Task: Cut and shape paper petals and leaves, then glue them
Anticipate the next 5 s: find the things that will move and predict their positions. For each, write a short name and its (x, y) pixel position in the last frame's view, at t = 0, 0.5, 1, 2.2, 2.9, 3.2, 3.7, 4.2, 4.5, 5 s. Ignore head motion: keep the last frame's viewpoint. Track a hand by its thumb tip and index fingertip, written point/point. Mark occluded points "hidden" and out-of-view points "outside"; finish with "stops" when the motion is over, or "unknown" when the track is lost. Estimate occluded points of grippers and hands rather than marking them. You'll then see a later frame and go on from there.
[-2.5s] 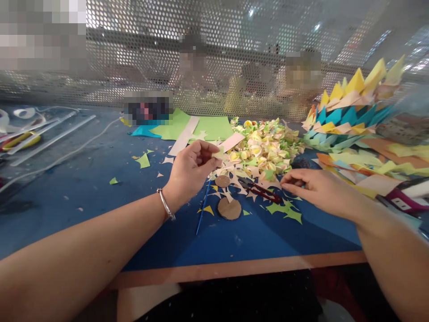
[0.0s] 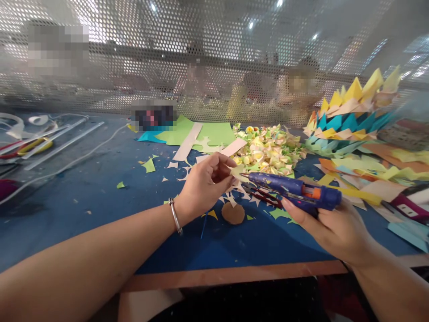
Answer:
blue hot glue gun: (295, 191) (291, 192) (293, 192) hidden (317, 191) stops
left hand: (236, 180)/(234, 170) (239, 181)/(235, 171) (239, 180)/(235, 171) (236, 176)/(228, 167) (240, 183)/(234, 175) (241, 185)/(235, 178) (242, 184)/(236, 174) (243, 187)/(238, 175) (241, 186)/(236, 176) (241, 183)/(237, 175)

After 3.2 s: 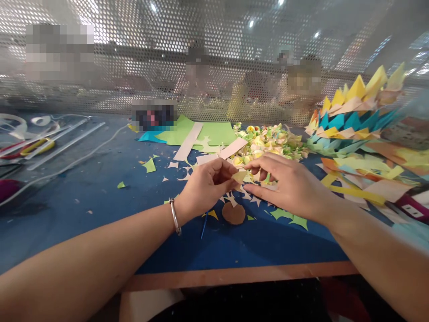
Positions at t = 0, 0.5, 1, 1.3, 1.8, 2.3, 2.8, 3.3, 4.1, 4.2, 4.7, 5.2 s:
left hand: (241, 185)/(235, 177) (242, 184)/(237, 174) (243, 187)/(238, 174) (242, 186)/(237, 176) (242, 183)/(238, 175) (240, 183)/(235, 168) (239, 183)/(238, 165) (239, 177)/(236, 160) stops
right hand: (246, 184)/(246, 173) (245, 180)/(245, 185) (246, 183)/(245, 188) (247, 185)/(246, 188) (248, 183)/(246, 187) (246, 184)/(244, 186) stops

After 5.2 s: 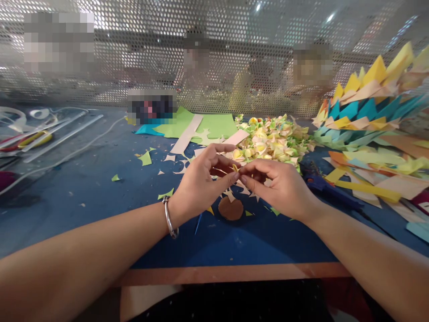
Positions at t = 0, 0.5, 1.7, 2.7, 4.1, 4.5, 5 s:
left hand: (242, 177)/(235, 152) (241, 177)/(235, 152) (233, 172)/(233, 158) (232, 171)/(233, 162) (229, 170)/(228, 160) (230, 169)/(227, 157) (232, 173)/(228, 166)
right hand: (241, 179)/(239, 181) (242, 178)/(240, 180) (240, 179)/(241, 178) (242, 179)/(241, 176) (306, 180)/(305, 177) (325, 194)/(327, 184) unknown

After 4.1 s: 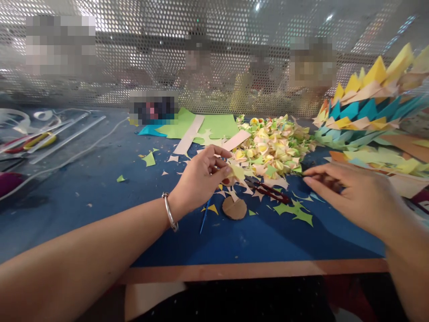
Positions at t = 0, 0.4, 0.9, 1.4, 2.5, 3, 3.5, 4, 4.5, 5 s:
small yellow paper petal: (237, 171) (237, 171) (239, 172) (242, 178) (240, 184) (242, 185) (242, 178) (240, 170) (241, 166) (240, 173)
blue hot glue gun: (322, 182) (323, 184) hidden hidden (292, 202) (297, 202) (351, 172) (321, 173) (321, 179) (321, 179)
left hand: (233, 170)/(231, 160) (233, 169)/(231, 158) (235, 173)/(232, 166) (237, 178)/(233, 176) (237, 182)/(236, 182) (236, 185)/(237, 184) (236, 175)/(234, 176) (234, 166)/(228, 171) (233, 165)/(227, 170) (240, 178)/(237, 174)
right hand: (308, 179)/(307, 176) (326, 193)/(328, 183) unknown

